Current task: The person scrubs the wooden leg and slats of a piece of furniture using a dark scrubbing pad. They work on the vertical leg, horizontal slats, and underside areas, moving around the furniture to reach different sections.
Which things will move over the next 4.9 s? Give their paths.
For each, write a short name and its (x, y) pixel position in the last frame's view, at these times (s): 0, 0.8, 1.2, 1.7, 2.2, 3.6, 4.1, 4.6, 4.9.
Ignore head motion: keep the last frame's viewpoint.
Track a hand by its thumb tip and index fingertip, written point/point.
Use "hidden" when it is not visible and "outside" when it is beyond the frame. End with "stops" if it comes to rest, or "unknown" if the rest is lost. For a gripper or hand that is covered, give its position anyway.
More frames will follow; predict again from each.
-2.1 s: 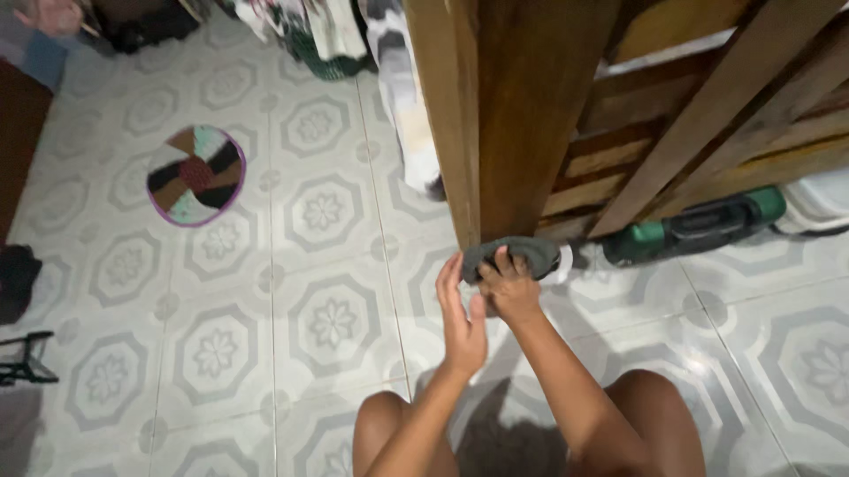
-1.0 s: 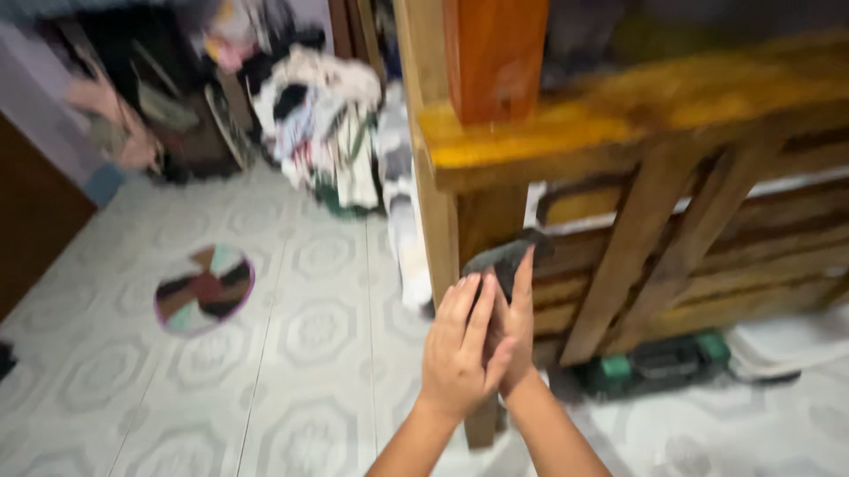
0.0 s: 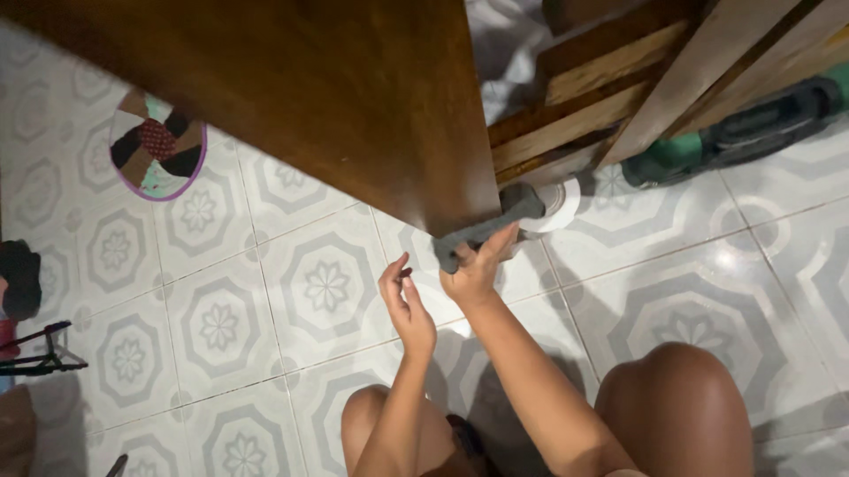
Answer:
dark gray and yellow scrubbing cloth: (488, 228) (496, 251) (487, 251) (596, 189) (534, 145) (558, 175) (585, 180) (628, 168) (626, 169)
left hand: (406, 279)/(406, 258) (408, 267)/(414, 251) (411, 268)/(420, 254) (485, 318)/(482, 295) (554, 195)/(570, 172) (559, 188)/(585, 168) (559, 181)/(587, 161) (557, 176)/(577, 163) (562, 170)/(579, 154)
right hand: (445, 243)/(457, 233) (519, 240)/(498, 229) (507, 243)/(487, 227) (570, 210)/(572, 200) (530, 180)/(520, 168) (567, 176)/(565, 165) (584, 189)/(598, 165) (657, 158)/(641, 148) (656, 143)/(641, 135)

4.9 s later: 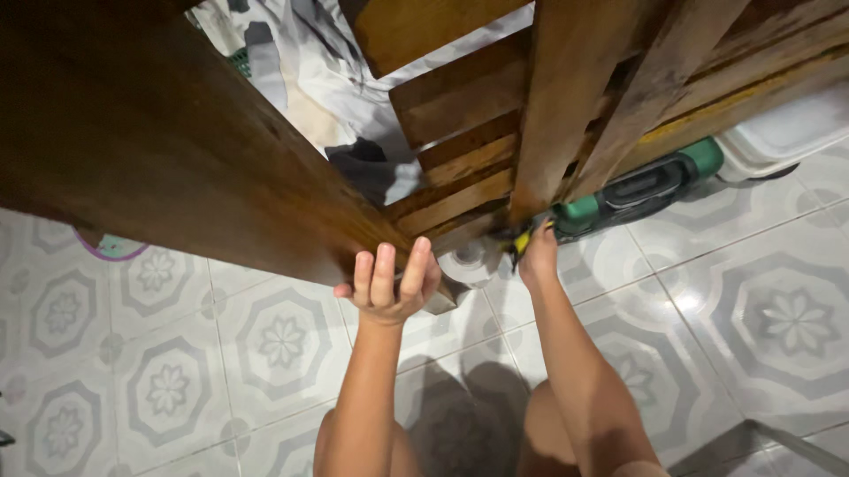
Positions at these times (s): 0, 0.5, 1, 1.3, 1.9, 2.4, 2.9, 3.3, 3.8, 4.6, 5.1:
dark gray and yellow scrubbing cloth: (528, 236) (552, 221) (430, 227) (450, 209) (416, 214) (417, 222) (447, 216) (490, 201) (445, 192) (364, 119) outside
left hand: (424, 249)/(427, 240) (423, 247)/(422, 237) (405, 276)/(406, 265) (393, 303)/(392, 288) (436, 304)/(427, 284) (463, 267)/(456, 246) (457, 263)/(455, 239) (464, 266)/(456, 234) (443, 274)/(427, 246) (394, 305)/(334, 271) (336, 314)/(206, 268)
right hand: (549, 215)/(539, 208) (557, 208)/(569, 196) (438, 229)/(431, 211) (437, 221)/(442, 200) (429, 241)/(418, 224) (423, 257)/(413, 238) (450, 229)/(446, 221) (492, 212)/(493, 185) (455, 211)/(439, 187) (398, 187)/(345, 155) (344, 34)/outside

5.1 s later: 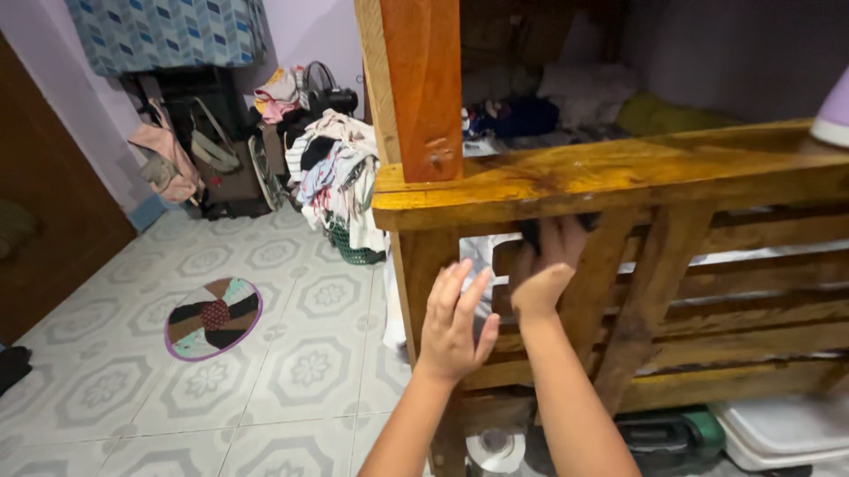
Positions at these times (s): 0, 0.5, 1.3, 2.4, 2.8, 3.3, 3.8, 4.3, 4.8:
dark gray and yellow scrubbing cloth: (550, 231) (476, 228) (540, 249) (480, 261) (529, 283) (538, 239) (481, 271) (598, 243) (645, 219)
left hand: (498, 316)/(489, 281) (486, 342)/(462, 285) (499, 316)/(486, 276) (486, 332)/(475, 295) (485, 345)/(484, 304) (479, 367)/(480, 313) (472, 378)/(466, 314) (582, 362)/(567, 248) (680, 341)/(648, 246)
right hand: (522, 246)/(529, 213) (459, 268)/(458, 243) (540, 284)/(534, 237) (470, 298)/(470, 278) (515, 296)/(501, 296) (501, 252)/(506, 244) (498, 277)/(499, 243) (634, 228)/(619, 205) (652, 221)/(651, 213)

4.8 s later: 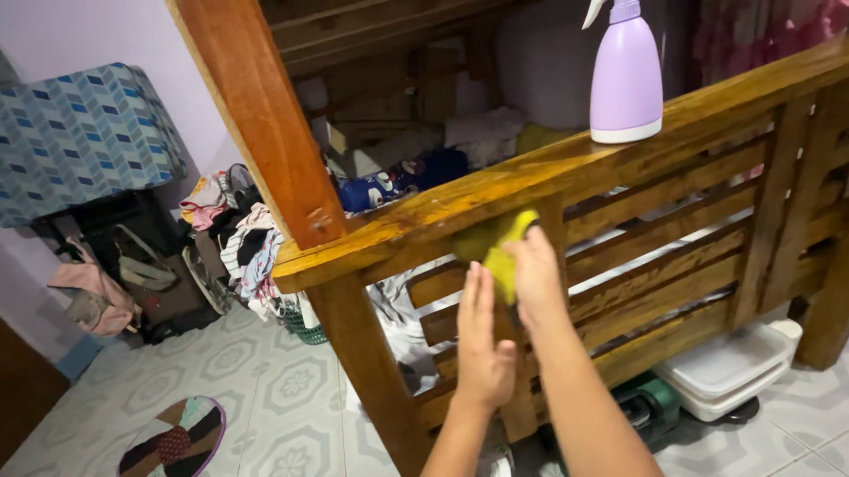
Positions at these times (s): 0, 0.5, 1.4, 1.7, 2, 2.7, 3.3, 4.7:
dark gray and yellow scrubbing cloth: (499, 246) (543, 246) (584, 238) (580, 425) (572, 420) (547, 384) (571, 382) (498, 254)
left hand: (505, 341)/(481, 272) (554, 309)/(520, 261) (593, 275)/(559, 237) (593, 340)/(583, 304) (574, 391)/(587, 386) (551, 378)/(539, 380) (556, 368)/(552, 352) (484, 357)/(472, 327)
right hand: (504, 246)/(502, 241) (526, 276)/(524, 275) (552, 275)/(551, 270) (562, 389)/(563, 387) (589, 418)/(570, 410) (558, 394)/(551, 377) (583, 363)/(563, 359) (493, 293)/(482, 263)

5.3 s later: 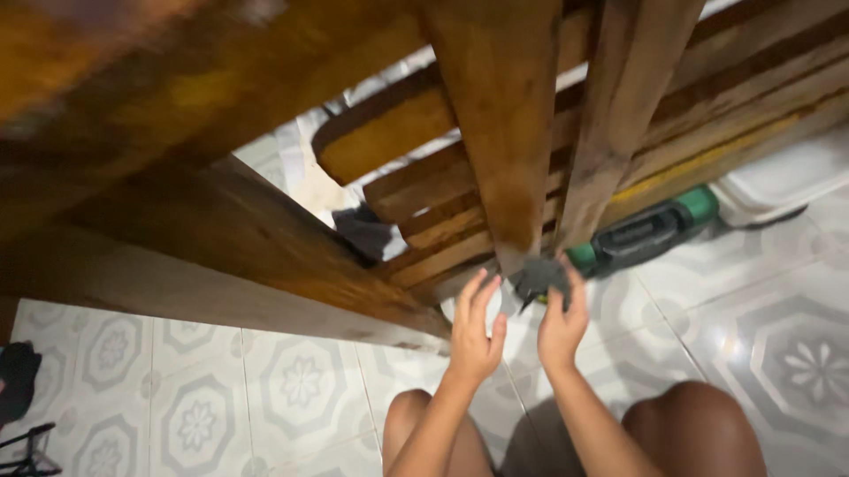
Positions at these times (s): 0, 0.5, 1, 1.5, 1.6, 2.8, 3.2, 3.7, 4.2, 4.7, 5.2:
dark gray and yellow scrubbing cloth: (540, 280) (534, 300) (524, 217) (554, 238) (553, 210) (437, 222) (434, 226) (411, 254) (402, 264) (429, 265) (376, 178)
left hand: (503, 312)/(494, 279) (511, 305)/(495, 267) (495, 321)/(488, 289) (497, 320)/(493, 292) (499, 322)/(494, 292) (431, 338)/(422, 303) (407, 363)/(396, 322) (385, 391)/(361, 337) (401, 362)/(373, 313) (392, 353)/(359, 296) (371, 362)/(327, 290)
right hand: (552, 292)/(558, 265) (546, 306)/(528, 290) (509, 245)/(505, 233) (538, 266)/(567, 242) (530, 240)/(561, 215) (463, 262)/(431, 219) (433, 269)/(431, 245) (414, 299)/(397, 265) (432, 296)/(402, 259) (436, 272)/(416, 234) (401, 233)/(371, 173)

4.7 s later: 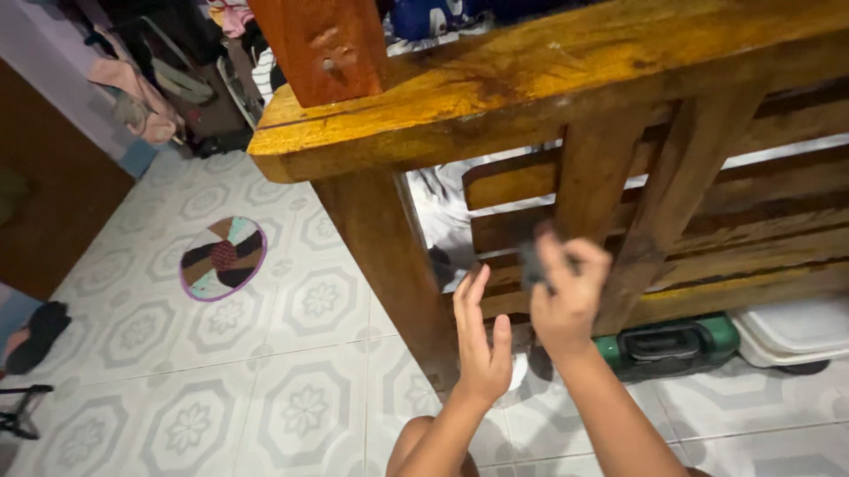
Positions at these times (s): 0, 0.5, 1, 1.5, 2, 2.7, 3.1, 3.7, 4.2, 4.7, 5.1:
dark gray and yellow scrubbing cloth: (536, 260) (530, 181) (494, 224) (510, 227) (498, 242) (578, 245) (562, 283) (563, 302) (588, 310) (624, 283) (628, 253)
left hand: (504, 311)/(484, 266) (503, 302)/(478, 247) (480, 299)/(459, 253) (508, 300)/(489, 258) (502, 296)/(485, 265) (559, 325)/(548, 282) (555, 296)/(550, 263) (551, 306)/(547, 278) (590, 318)/(592, 286) (595, 317)/(595, 288) (598, 321)/(599, 291)
right hand: (534, 270)/(538, 230) (532, 224)/(531, 175) (476, 246)/(478, 215) (512, 266)/(501, 231) (493, 271)/(485, 243) (563, 278)/(568, 247) (565, 304)/(563, 268) (584, 317)/(569, 287) (599, 323)/(603, 292) (632, 301)/(638, 269) (615, 288)/(616, 255)

